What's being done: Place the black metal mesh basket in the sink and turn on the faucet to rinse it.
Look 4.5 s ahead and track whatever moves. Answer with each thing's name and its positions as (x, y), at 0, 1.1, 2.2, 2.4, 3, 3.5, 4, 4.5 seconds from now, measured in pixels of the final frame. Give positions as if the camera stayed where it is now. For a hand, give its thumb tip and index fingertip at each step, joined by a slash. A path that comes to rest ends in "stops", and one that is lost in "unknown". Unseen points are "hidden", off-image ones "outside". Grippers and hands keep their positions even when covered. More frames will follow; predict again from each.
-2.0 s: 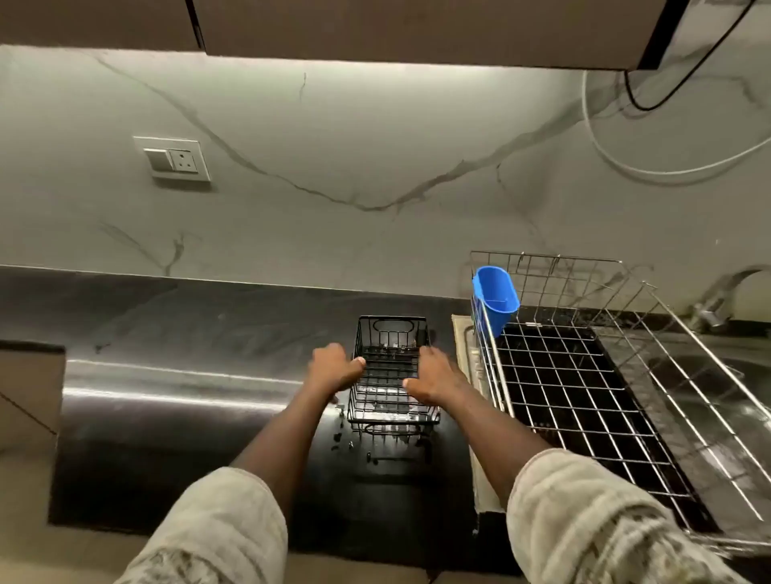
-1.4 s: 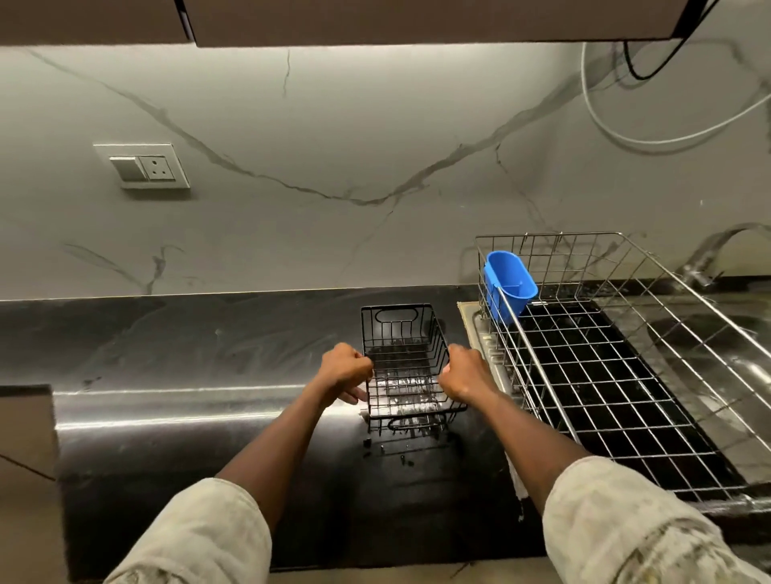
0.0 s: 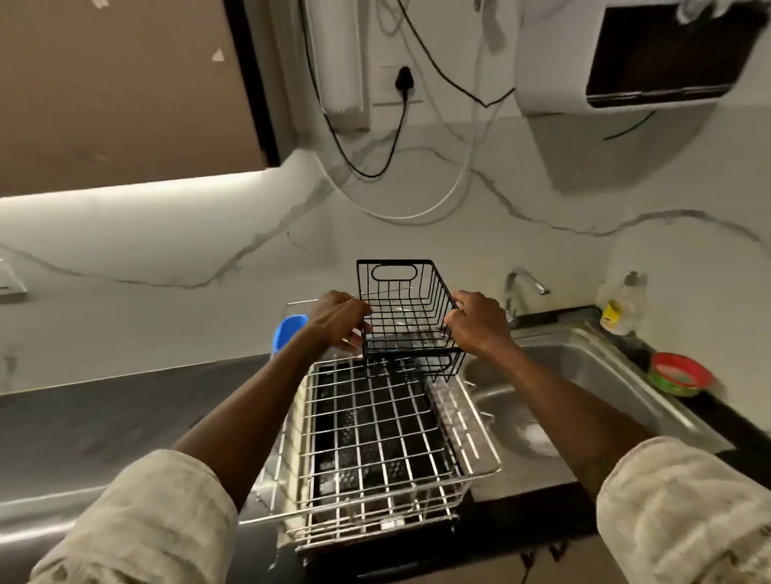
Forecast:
black wire mesh basket: (407, 317) (544, 369) (540, 403) (543, 401) (542, 407) (541, 412) (541, 412) (541, 427)
left hand: (365, 309)/(366, 316) (519, 372)/(514, 376) (527, 418)/(517, 414) (516, 384)/(509, 396) (516, 309)/(517, 317) (499, 341)/(499, 353) (514, 409)/(511, 408) (514, 417)/(508, 414)
right hand: (456, 312)/(453, 292) (578, 363)/(572, 352) (567, 408)/(565, 399) (559, 397)/(564, 397) (554, 383)/(556, 384) (561, 394)/(556, 390) (557, 396)/(557, 385) (526, 374)/(527, 382)

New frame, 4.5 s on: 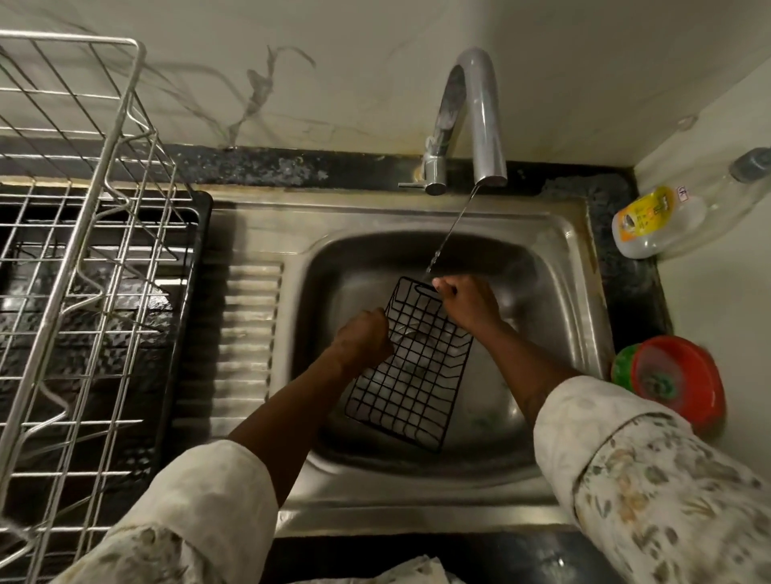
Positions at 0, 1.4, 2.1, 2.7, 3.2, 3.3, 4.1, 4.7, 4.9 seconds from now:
black wire mesh basket: (412, 364) (410, 352) (422, 370) (431, 365) (432, 364) (432, 366) (445, 364) (447, 343) (450, 341)
left hand: (382, 339)/(378, 328) (397, 282)/(411, 270) (409, 293)/(409, 261) (408, 295)/(414, 278) (388, 302)/(400, 277) (382, 305)/(395, 278) (400, 295)/(389, 283) (388, 303)/(388, 278) (392, 300)/(393, 280)
right hand: (432, 279)/(433, 285) (418, 273)/(428, 273) (411, 283)/(444, 295) (420, 284)/(408, 274) (418, 284)/(417, 272) (415, 284)/(424, 276) (407, 278)/(403, 278) (412, 283)/(429, 294) (404, 279)/(421, 286)

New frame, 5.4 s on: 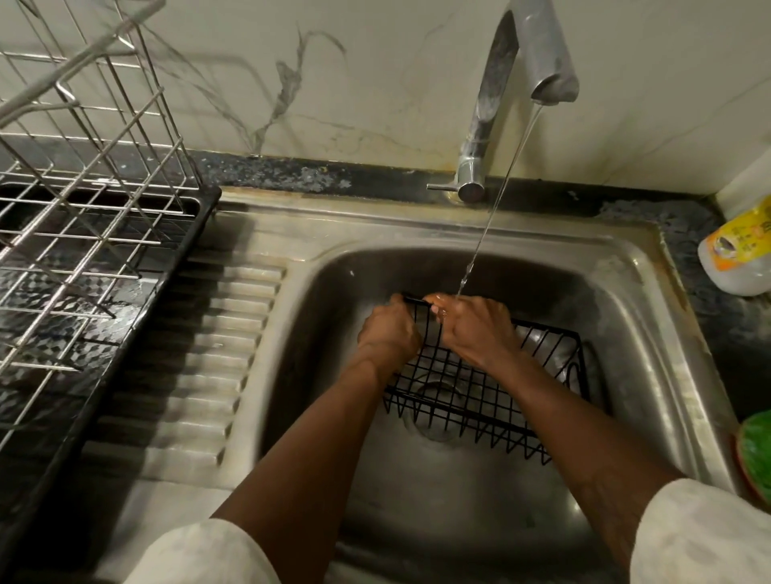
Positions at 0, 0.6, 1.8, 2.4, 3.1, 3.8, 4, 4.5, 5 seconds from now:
black wire mesh basket: (482, 379) (485, 383) (456, 359) (446, 367) (445, 387) (425, 399) (421, 413) (432, 417) (433, 417)
left hand: (407, 329)/(405, 316) (412, 329)/(406, 311) (378, 321)/(374, 300) (367, 332)/(363, 298) (425, 333)/(416, 313) (417, 333)/(409, 347) (431, 321)/(401, 352) (425, 324)/(422, 336) (424, 315)/(426, 309)
right hand: (443, 309)/(425, 292) (414, 301)/(424, 313) (465, 305)/(455, 298) (448, 312)/(436, 309) (450, 317)/(438, 311) (446, 311)/(448, 300) (441, 310)/(441, 302) (452, 306)/(445, 306) (441, 311)/(445, 316)

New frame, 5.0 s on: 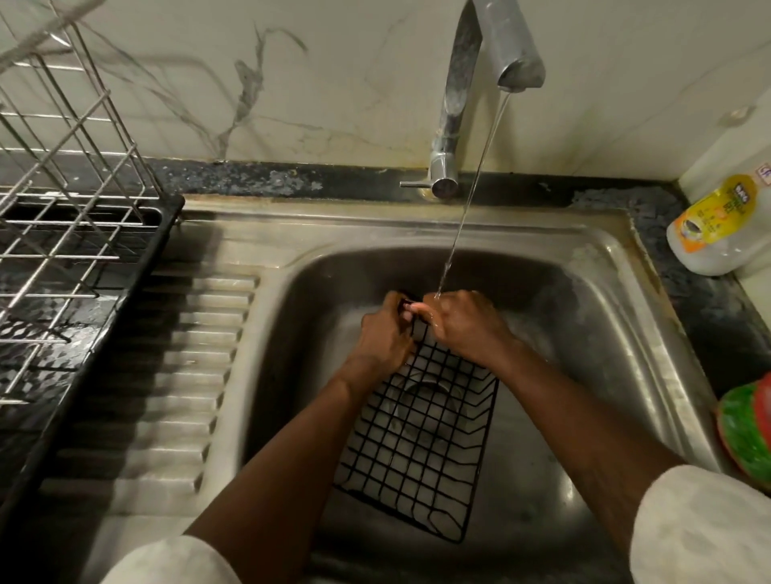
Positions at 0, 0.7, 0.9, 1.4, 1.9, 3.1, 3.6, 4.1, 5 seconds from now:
black wire mesh basket: (422, 419) (433, 419) (437, 413) (425, 421) (471, 406) (457, 373) (434, 367) (424, 374) (417, 372)
left hand: (406, 315)/(408, 310) (381, 327)/(399, 306) (375, 330)/(389, 304) (397, 319)/(396, 311) (416, 327)/(411, 303) (380, 313)/(398, 304) (376, 308)/(377, 298) (384, 325)/(389, 320) (393, 313)/(393, 314)
right hand: (423, 310)/(427, 315) (427, 313)/(419, 316) (437, 305)/(430, 311) (422, 320)/(406, 293) (410, 322)/(410, 323) (415, 304)/(405, 300) (424, 310)/(420, 312) (435, 313)/(425, 316) (423, 313)/(427, 325)

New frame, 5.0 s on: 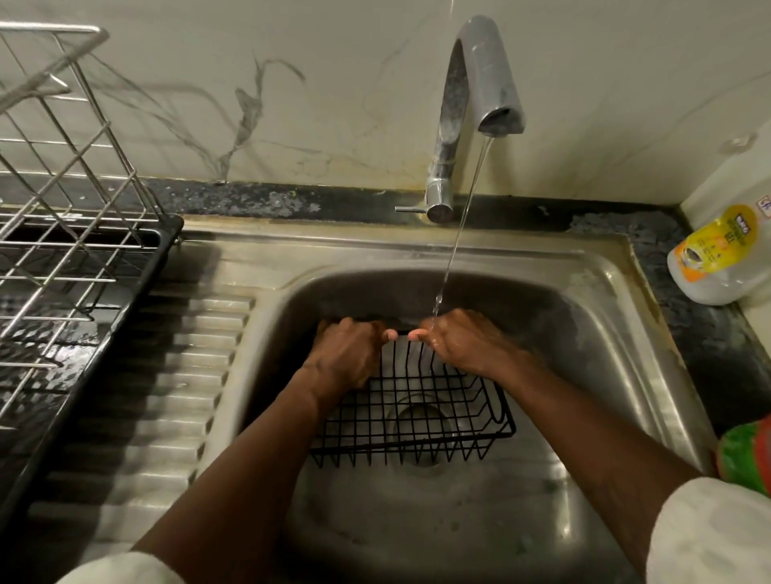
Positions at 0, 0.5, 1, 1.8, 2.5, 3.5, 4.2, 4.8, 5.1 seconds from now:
black wire mesh basket: (412, 395) (409, 402) (405, 410) (428, 406) (423, 407) (444, 373) (454, 368) stops
left hand: (388, 335)/(389, 335) (386, 338)/(365, 345) (415, 326)/(411, 343) (418, 330)/(420, 346) (419, 323)/(422, 339) (395, 347)/(358, 337) (368, 323)/(365, 347) (364, 322)/(362, 346) (373, 318)/(370, 345)
right hand: (419, 335)/(423, 347) (424, 324)/(431, 325) (439, 320)/(440, 314) (408, 360)/(421, 361) (372, 373)/(378, 377) (475, 337)/(460, 334) (455, 327)/(441, 325) (448, 333)/(435, 333) (424, 352)/(418, 353)

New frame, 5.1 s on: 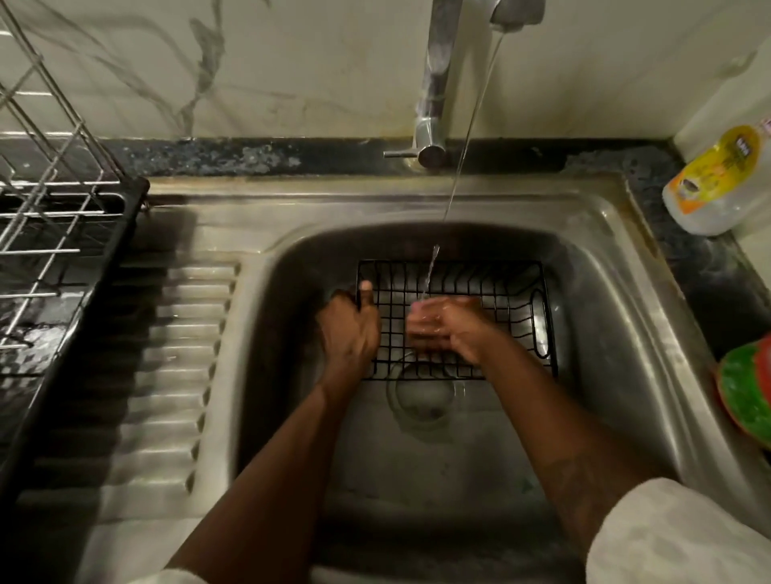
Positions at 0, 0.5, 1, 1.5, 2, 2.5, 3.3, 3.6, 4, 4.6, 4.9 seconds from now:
black wire mesh basket: (455, 320) (460, 325) (460, 322) (462, 324) (450, 323) (432, 321) (423, 322) (428, 323) (465, 310) (510, 314) (507, 309)
left hand: (367, 276)/(365, 306) (360, 274)/(366, 307) (361, 272)/(367, 313) (364, 272)/(372, 311) (350, 274)/(351, 310) (337, 280)/(337, 317) (326, 283)/(331, 321) (334, 274)/(333, 304) (359, 266)/(367, 316) (391, 280)/(414, 322) (392, 280)/(414, 324)
right hand: (421, 308)/(414, 310) (396, 277)/(384, 280) (477, 281)/(463, 284) (412, 278)/(405, 277) (437, 277)/(426, 279) (418, 331)/(410, 341) (440, 306)/(429, 314) (428, 283)/(418, 284) (404, 276)/(399, 283) (410, 303)/(402, 331) (411, 292)/(406, 313)

